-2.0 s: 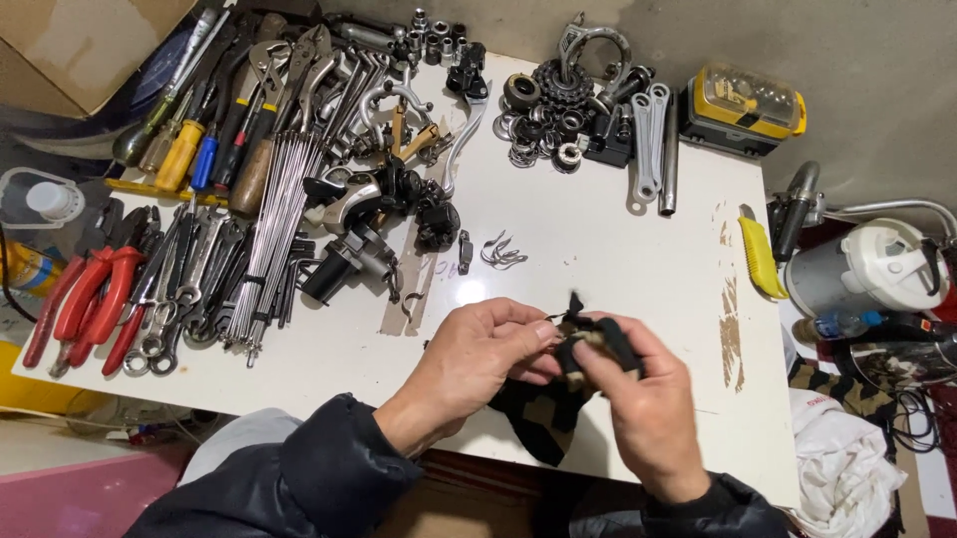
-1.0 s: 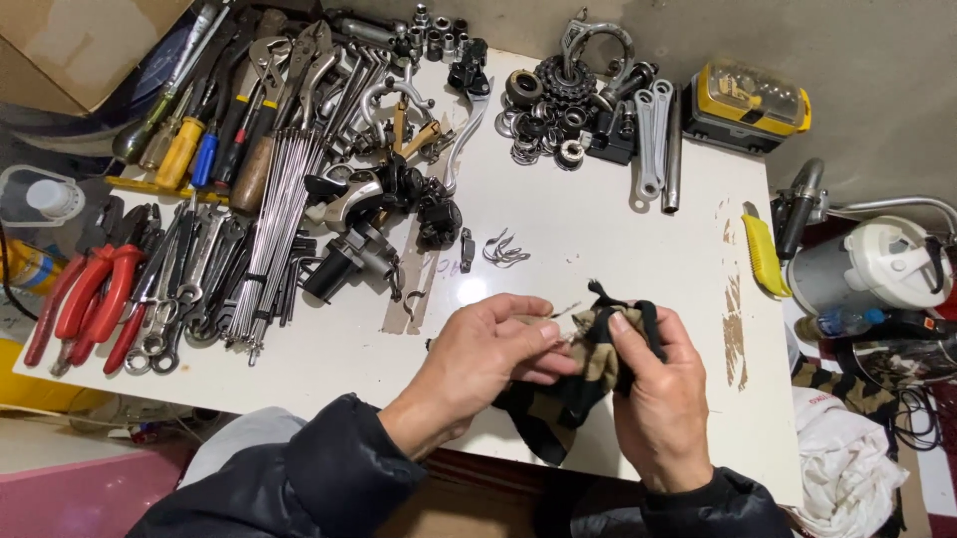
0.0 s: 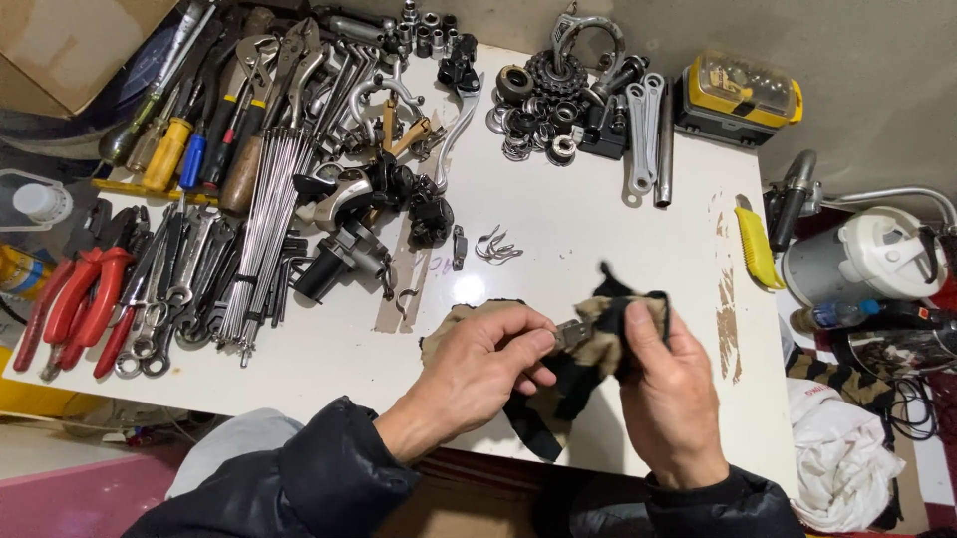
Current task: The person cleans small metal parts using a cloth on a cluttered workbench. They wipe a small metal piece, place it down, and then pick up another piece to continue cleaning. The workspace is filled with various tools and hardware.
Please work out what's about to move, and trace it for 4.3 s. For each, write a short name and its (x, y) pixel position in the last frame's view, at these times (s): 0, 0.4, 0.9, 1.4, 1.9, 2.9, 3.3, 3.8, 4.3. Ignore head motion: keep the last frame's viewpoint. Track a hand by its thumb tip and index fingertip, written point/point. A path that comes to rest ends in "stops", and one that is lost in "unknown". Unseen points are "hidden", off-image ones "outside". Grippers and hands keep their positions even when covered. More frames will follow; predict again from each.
black and tan striped cloth: (576, 366) (542, 402) (562, 393) (565, 383) (558, 383) (559, 372) (559, 375) (565, 373) (581, 374)
small dark metal clamp plate: (570, 333) (563, 368) (560, 365) hidden hidden hidden hidden hidden (557, 321)
left hand: (553, 334)/(561, 347) (549, 359)/(544, 375) (555, 361)/(546, 381) (563, 358)/(562, 373) (542, 337)/(561, 322) (549, 350)/(563, 342) (546, 353)/(567, 327) (556, 349)/(572, 304) (550, 335)/(557, 301)
right hand: (633, 309)/(611, 310) (568, 380)/(566, 380) (570, 359)/(581, 382) (588, 327)/(594, 350) (574, 357)/(570, 311) (587, 346)/(583, 318) (584, 338)/(579, 322) (583, 348)/(583, 329) (612, 339)/(602, 304)

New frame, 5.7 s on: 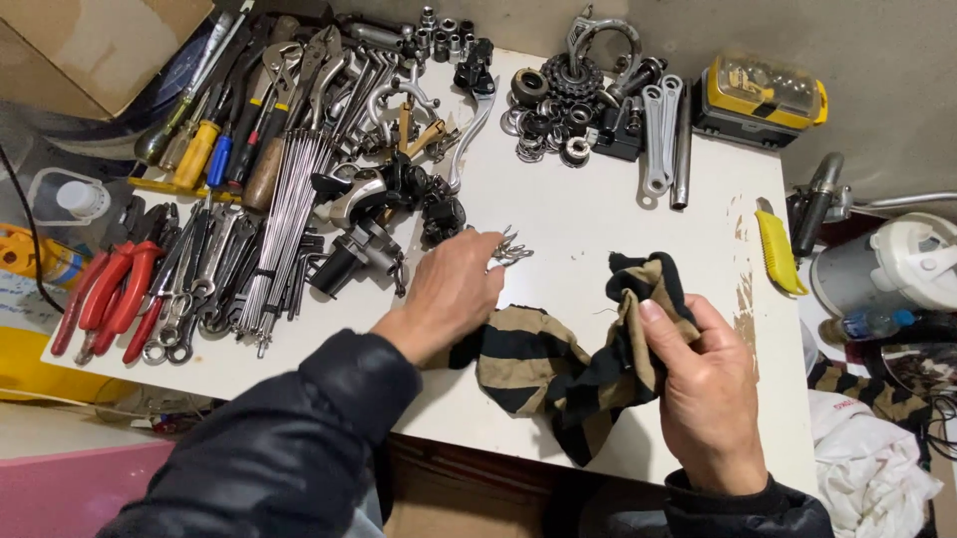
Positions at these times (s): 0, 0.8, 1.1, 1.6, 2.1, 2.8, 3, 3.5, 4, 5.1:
black and tan striped cloth: (580, 366) (590, 368) (591, 370) (587, 368) (575, 368) (554, 364) stops
small dark metal clamp plate: hidden (513, 233) (513, 237) (513, 237) (513, 237) (513, 237) (513, 237) (540, 271) stops
bunch of curved metal clamp plates: (513, 250) (513, 250) (513, 250) (513, 250) (513, 250) (513, 250) (513, 250) (535, 281) (532, 280) (536, 307)
left hand: (491, 263)/(497, 243) (504, 231)/(500, 218) (484, 205)/(486, 204) (460, 250)/(477, 251) (428, 278)/(434, 277) (508, 260)/(507, 226) (502, 251)/(499, 238) (525, 288)/(533, 263) (530, 297)/(540, 260) (548, 290)/(556, 258)
right hand: (647, 305)/(639, 304) (644, 311)/(632, 313) (665, 305)/(658, 297) (662, 325)/(658, 306) (638, 345)/(624, 324) (585, 358)/(583, 319) (579, 352)/(578, 318) (559, 301)/(561, 275) (544, 292)/(541, 279) (549, 281)/(547, 275)

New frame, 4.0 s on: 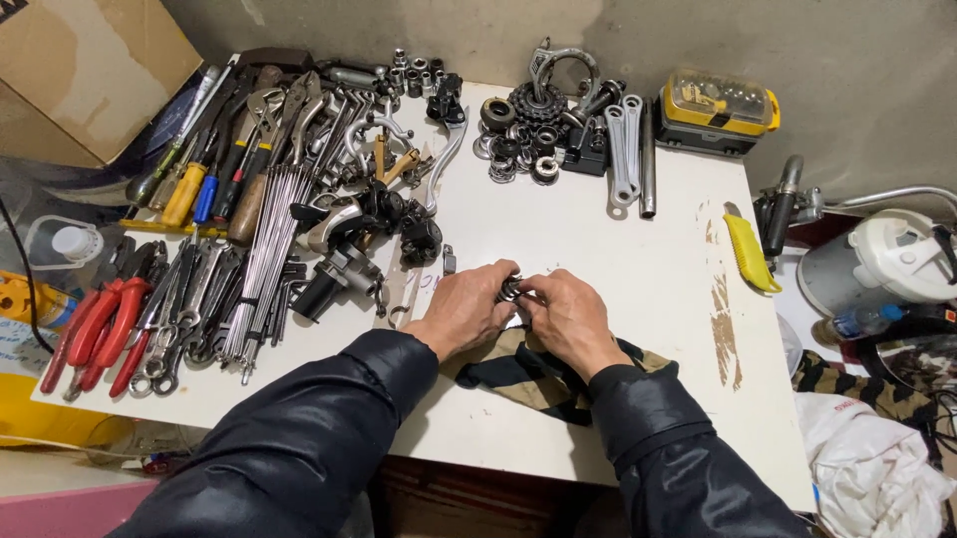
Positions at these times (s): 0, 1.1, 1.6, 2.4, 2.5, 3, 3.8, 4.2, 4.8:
small dark metal clamp plate: (511, 284) (513, 282) (532, 279) (535, 282) (534, 282) (534, 287) (543, 287) (537, 294) (545, 297)
bunch of curved metal clamp plates: (511, 293) (513, 316) hidden hidden hidden hidden (521, 292) (526, 301) (534, 314)
left hand: (510, 309)/(518, 272) (524, 299)/(530, 268) (527, 285)/(523, 268) (532, 280)/(527, 262) (533, 288)/(527, 270) (530, 285)/(528, 272) (509, 300)/(514, 273) (537, 311)/(534, 283) (540, 303)/(533, 287)
right hand: (524, 303)/(521, 291) (524, 290)/(522, 284) (531, 286)/(534, 270) (529, 300)/(535, 278) (531, 302)/(537, 280) (533, 300)/(536, 287) (550, 302)/(557, 291) (547, 309)/(551, 299) (546, 314)/(555, 302)

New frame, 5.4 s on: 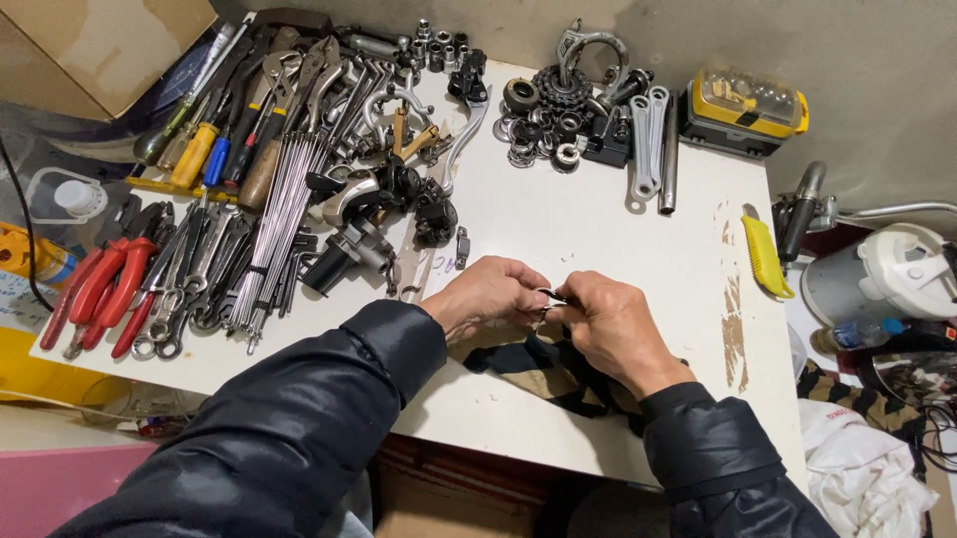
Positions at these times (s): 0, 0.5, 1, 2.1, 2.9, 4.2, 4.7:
bunch of curved metal clamp plates: (547, 305) (562, 297) (549, 299) (544, 291) (561, 270) (542, 185) (542, 185)
left hand: (550, 304)/(547, 290) (552, 307)/(556, 285) (542, 297)/(543, 276) (536, 287)/(535, 269) (521, 280)/(522, 271) (433, 309)/(449, 316) (347, 223)/(347, 242)
right hand: (552, 311)/(562, 300) (554, 315)/(567, 278) (554, 310)/(559, 291) (539, 308)/(546, 261) (555, 284)/(569, 264) (537, 289)/(546, 264) (531, 429)/(522, 388)

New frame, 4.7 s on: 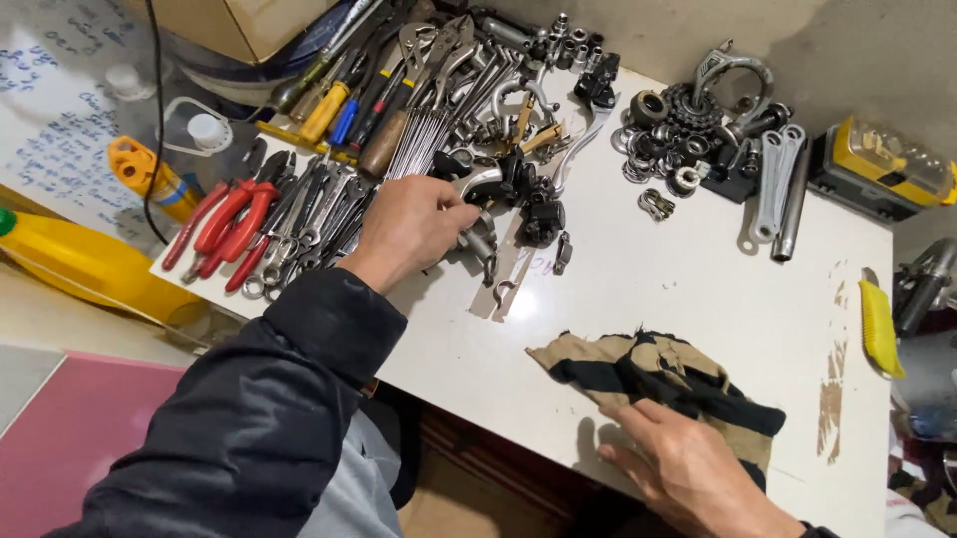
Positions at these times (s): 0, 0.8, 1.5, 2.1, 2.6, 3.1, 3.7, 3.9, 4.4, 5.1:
black and tan striped cloth: (665, 389) (626, 382) (692, 381) (723, 375) (708, 370) (721, 378) (713, 393) (707, 393) stops
small curved metal clip: (502, 294) hidden hidden (680, 349) (678, 329) (677, 339) (676, 352) (687, 355) (692, 350) (667, 346)
left hand: (475, 208)/(466, 226) (467, 294)/(477, 305) (665, 360)/(651, 365) (684, 348)/(684, 362) (683, 328)/(681, 343) (705, 338)/(697, 349) (684, 342)/(685, 353) (693, 348)/(696, 357) (696, 344)/(692, 355) (683, 329)/(677, 343)
right hand: (605, 449)/(598, 406) (656, 434)/(671, 391) (666, 362)/(665, 321) (716, 358)/(692, 311) (715, 340)/(689, 304) (711, 335)/(698, 330) (696, 362)/(668, 356) (690, 358)/(668, 361) (689, 353)/(676, 363) (685, 356)/(661, 353)

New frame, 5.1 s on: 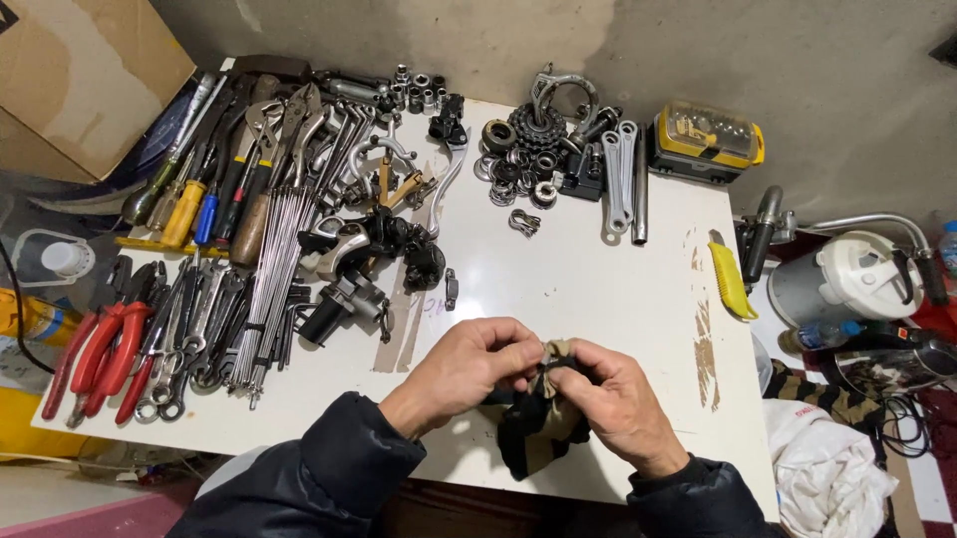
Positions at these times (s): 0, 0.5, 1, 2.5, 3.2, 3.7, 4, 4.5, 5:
black and tan striped cloth: (538, 415) (541, 397) (543, 403) (552, 408) (548, 405) (556, 403) (546, 406) stops
small curved metal clip: (541, 363) (538, 345) hidden hidden hidden (550, 332) (555, 334) (563, 337) hidden
left hand: (543, 350)/(540, 363) (534, 335)/(537, 353) (544, 353)/(552, 370) (557, 373)/(558, 389) (541, 351)/(547, 339) (552, 349)/(555, 342) (555, 355)/(542, 355) (547, 364)/(551, 374) (528, 357)/(536, 378)
right hand: (552, 371)/(534, 373) (578, 346)/(537, 328) (562, 363)/(555, 338) (567, 360)/(559, 354) (561, 347)/(569, 324) (576, 339)/(574, 336) (563, 344)/(560, 342) (576, 340)/(571, 337) (567, 347)/(562, 329)

